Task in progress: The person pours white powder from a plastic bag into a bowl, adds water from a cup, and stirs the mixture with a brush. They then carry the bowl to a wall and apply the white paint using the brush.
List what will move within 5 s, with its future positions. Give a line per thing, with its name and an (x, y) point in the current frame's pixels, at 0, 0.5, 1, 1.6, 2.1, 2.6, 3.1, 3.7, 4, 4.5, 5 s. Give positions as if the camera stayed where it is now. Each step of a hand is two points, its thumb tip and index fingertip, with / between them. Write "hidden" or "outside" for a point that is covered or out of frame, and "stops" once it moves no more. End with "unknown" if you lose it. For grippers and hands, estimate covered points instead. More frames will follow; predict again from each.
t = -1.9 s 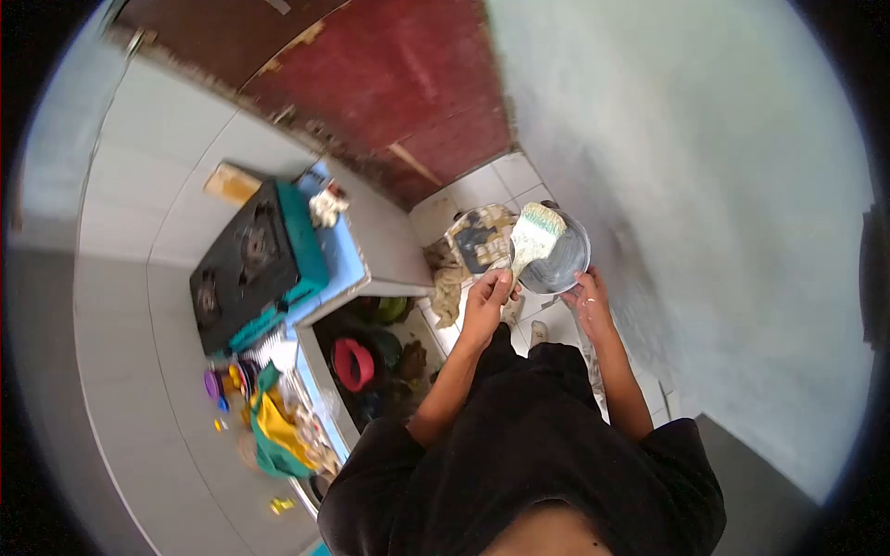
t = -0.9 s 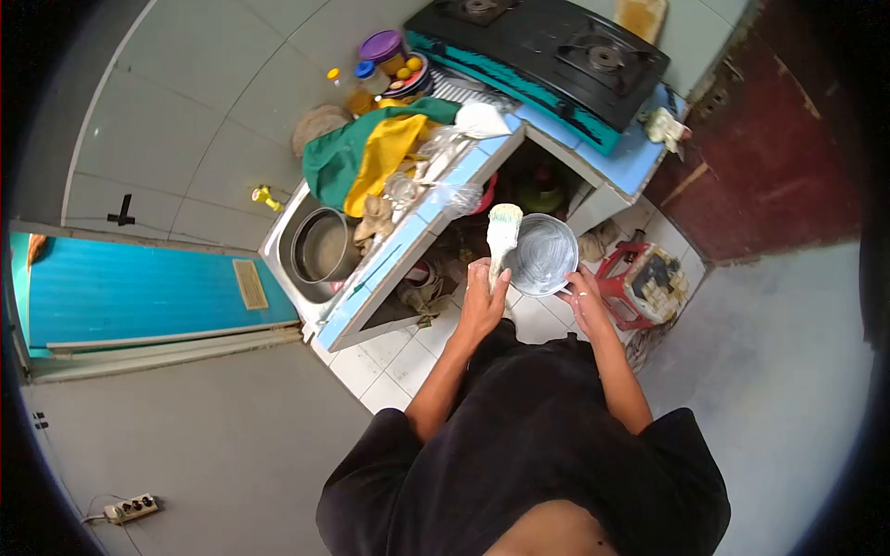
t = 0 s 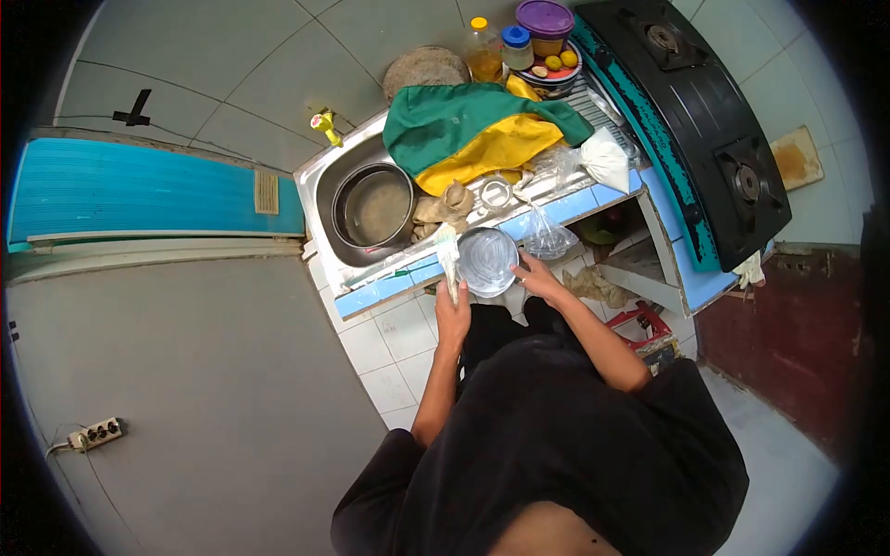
paint brush with white bristles: (448, 253) (453, 240) (470, 250) (468, 247) (479, 233) (474, 242) stops
plastic bag of white powder: (605, 160) (605, 160) (605, 160) (605, 160) (610, 160) (607, 181) (603, 185) (606, 180) (604, 179) (607, 175) (612, 171)
left hand: (464, 284)/(455, 277) (456, 268)/(444, 260) (458, 270)/(446, 262) (459, 266)/(443, 253) (489, 238)/(480, 230) (596, 229)/(590, 244) (597, 224)/(595, 239) (601, 215)/(601, 232) (602, 213)/(596, 226) (603, 228)/(595, 241) (605, 210)/(598, 229)
right hand: (511, 266)/(517, 252) (501, 251)/(501, 239) (506, 251)/(517, 239) (630, 188)/(632, 193) (621, 188)/(626, 192) (605, 214)/(606, 218) (616, 215)/(612, 222) (601, 204)/(601, 225) (586, 190)/(581, 197) (580, 187)/(576, 191) (591, 181)/(584, 188)

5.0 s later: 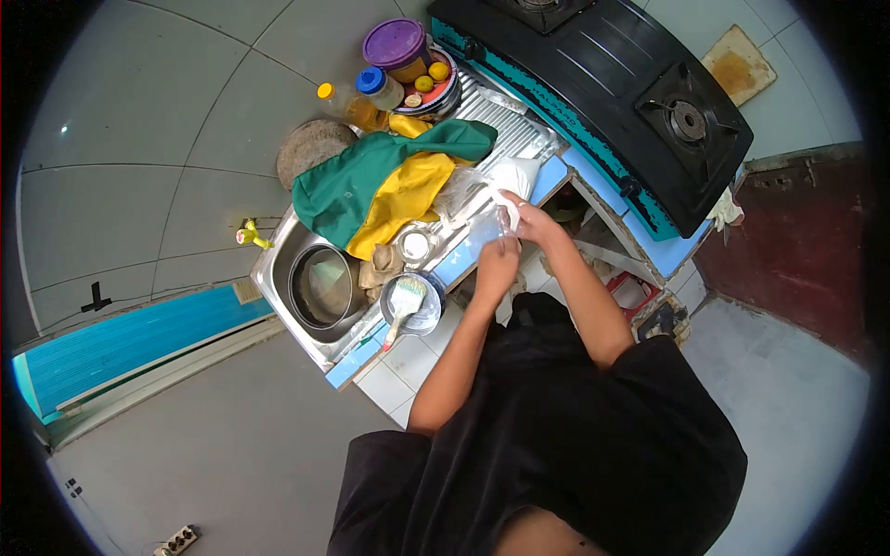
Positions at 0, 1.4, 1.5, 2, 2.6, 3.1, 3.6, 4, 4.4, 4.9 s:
plastic bag of white powder: (513, 181) (508, 170) (508, 169) (504, 167) (508, 170) (508, 174) (486, 175) (495, 171) (479, 229) (439, 351)
left hand: (512, 234)/(514, 254) (481, 178)/(481, 173) (473, 172)/(476, 167) (468, 181)/(467, 175) (466, 177)/(459, 177) (442, 143)/(437, 145) (480, 188)/(476, 172) (503, 176)/(500, 161) (477, 213)/(491, 219) (402, 332)/(423, 339)
right hand: (501, 194)/(497, 203) (484, 186)/(476, 191) (480, 184)/(473, 188) (478, 179)/(474, 187) (472, 178)/(471, 178) (485, 184)/(483, 190) (493, 158)/(491, 167) (489, 157)/(486, 162) (486, 180)/(465, 173) (454, 308)/(436, 322)

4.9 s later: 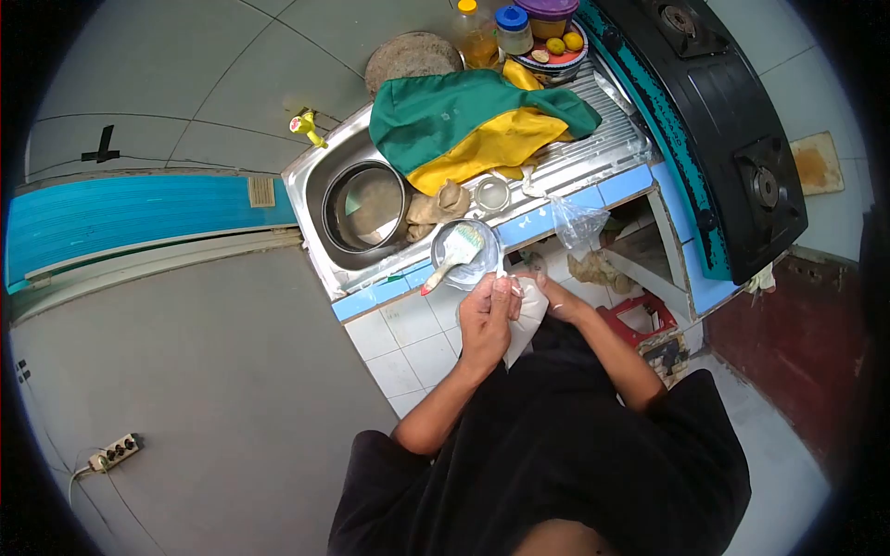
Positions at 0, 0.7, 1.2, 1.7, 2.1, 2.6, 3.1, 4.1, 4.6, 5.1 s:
plastic bag of white powder: (526, 311) (494, 331) (491, 321) (490, 320) (490, 319) (489, 320) stops
left hand: (503, 278)/(518, 293) (483, 263)/(497, 275) (484, 256)/(496, 266) (481, 256)/(494, 265) (480, 254)/(495, 266) (480, 254)/(496, 267) (482, 255)/(497, 272) (483, 253)/(496, 272) (482, 252)/(495, 270) (481, 246)/(494, 267)
right hand: (538, 272)/(504, 281) (511, 299)/(488, 306) (509, 293)/(483, 302) (506, 293)/(483, 301) (506, 294)/(484, 302) (507, 295)/(483, 303) (504, 300)/(483, 306) (498, 304)/(487, 298) stops

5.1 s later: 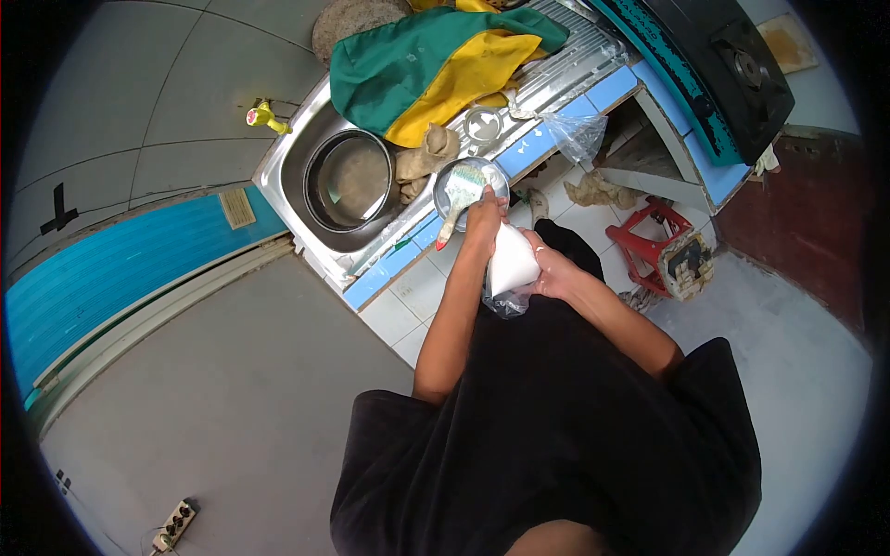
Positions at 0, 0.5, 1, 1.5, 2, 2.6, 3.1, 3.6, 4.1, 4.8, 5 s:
left hand: (487, 183)/(506, 201) (484, 181)/(504, 200) (484, 183)/(503, 202) (486, 187)/(506, 206) (490, 190)/(509, 212) (489, 191)/(508, 212) (489, 193)/(508, 210) (492, 195)/(508, 213) (494, 201)/(507, 214) stops
right hand: (522, 234)/(509, 232) (519, 230)/(504, 235) (520, 234)/(508, 230) (520, 242)/(511, 234) (522, 250)/(513, 236) (520, 252)/(511, 238) (522, 250)/(511, 239) (522, 245)/(511, 242) (521, 236)/(505, 251) (532, 234)/(511, 252) (532, 231)/(513, 251)

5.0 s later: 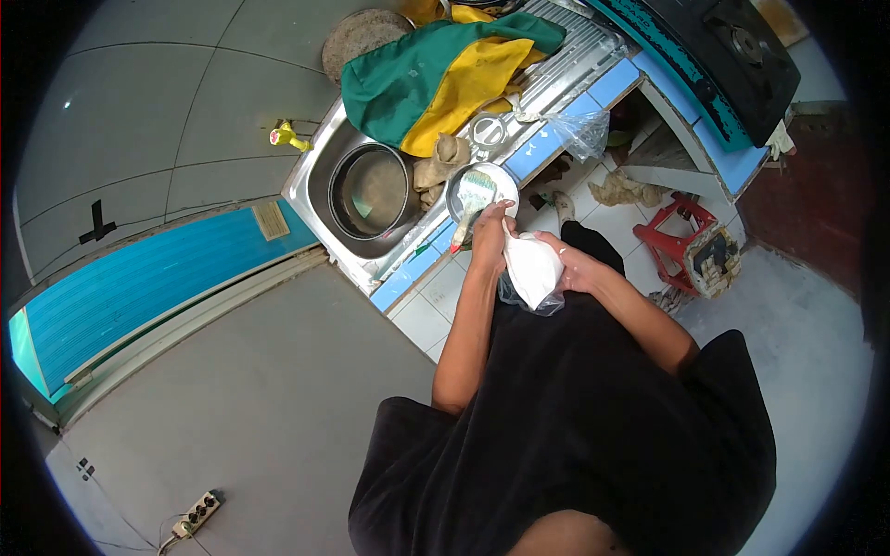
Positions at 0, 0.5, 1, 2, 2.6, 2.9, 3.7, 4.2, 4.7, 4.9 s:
plastic bag of white powder: (533, 268) (543, 263) (544, 258) (543, 256) (543, 244) (536, 243) (572, 61) (570, 83) stops
left hand: (503, 203)/(514, 203) (505, 204)/(516, 201) (502, 201)/(512, 198) (497, 207)/(510, 205) (498, 222)/(509, 212) (495, 228)/(506, 215) (565, 34)/(568, 32) (570, 75)/(573, 81) (569, 89)/(563, 94) (566, 86)/(559, 92)
right hand: (538, 230)/(523, 251) (542, 228)/(533, 246) (539, 225)/(532, 244) (539, 222)/(531, 242) (545, 219)/(526, 220) (542, 221)/(521, 221) (579, 36)/(566, 35) (575, 69)/(568, 57) (581, 87)/(579, 74) (581, 93)/(580, 80)

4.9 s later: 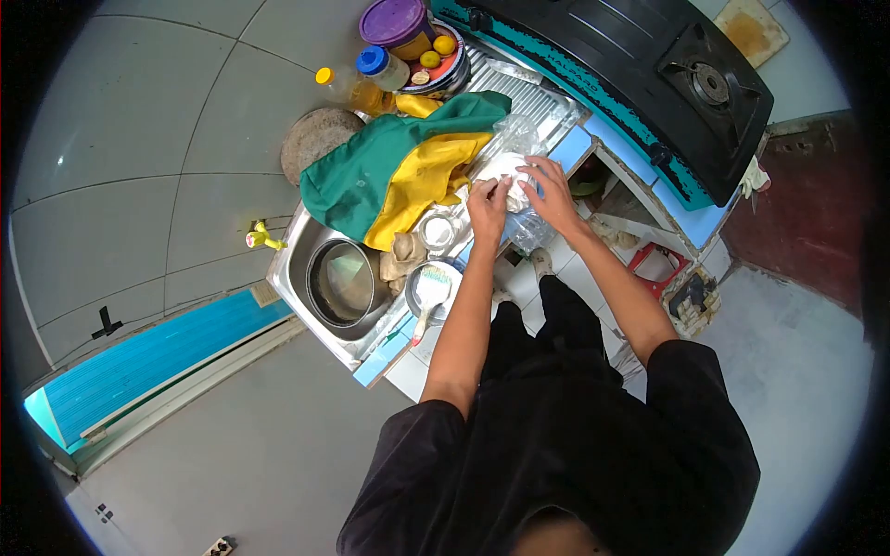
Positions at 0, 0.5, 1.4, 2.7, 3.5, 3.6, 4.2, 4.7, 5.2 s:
plastic bag of white powder: (508, 179) (511, 180) (512, 158) (506, 157) (555, 121) (564, 110) (551, 99) stops
left hand: (507, 180)/(501, 185) (511, 184)/(504, 191) (496, 150)/(494, 164) (507, 181)/(504, 175) (550, 94)/(551, 97) (562, 85)/(562, 89) (563, 110)/(560, 110) (581, 101)/(580, 103) (552, 115)/(547, 117)
right hand: (523, 183)/(521, 169) (529, 192)/(536, 170) (521, 168)/(524, 146) (518, 175)/(515, 172) (535, 140)/(561, 119) (543, 127)/(568, 108) (557, 122)/(581, 107) (558, 107)/(553, 97) (554, 124)/(572, 103)

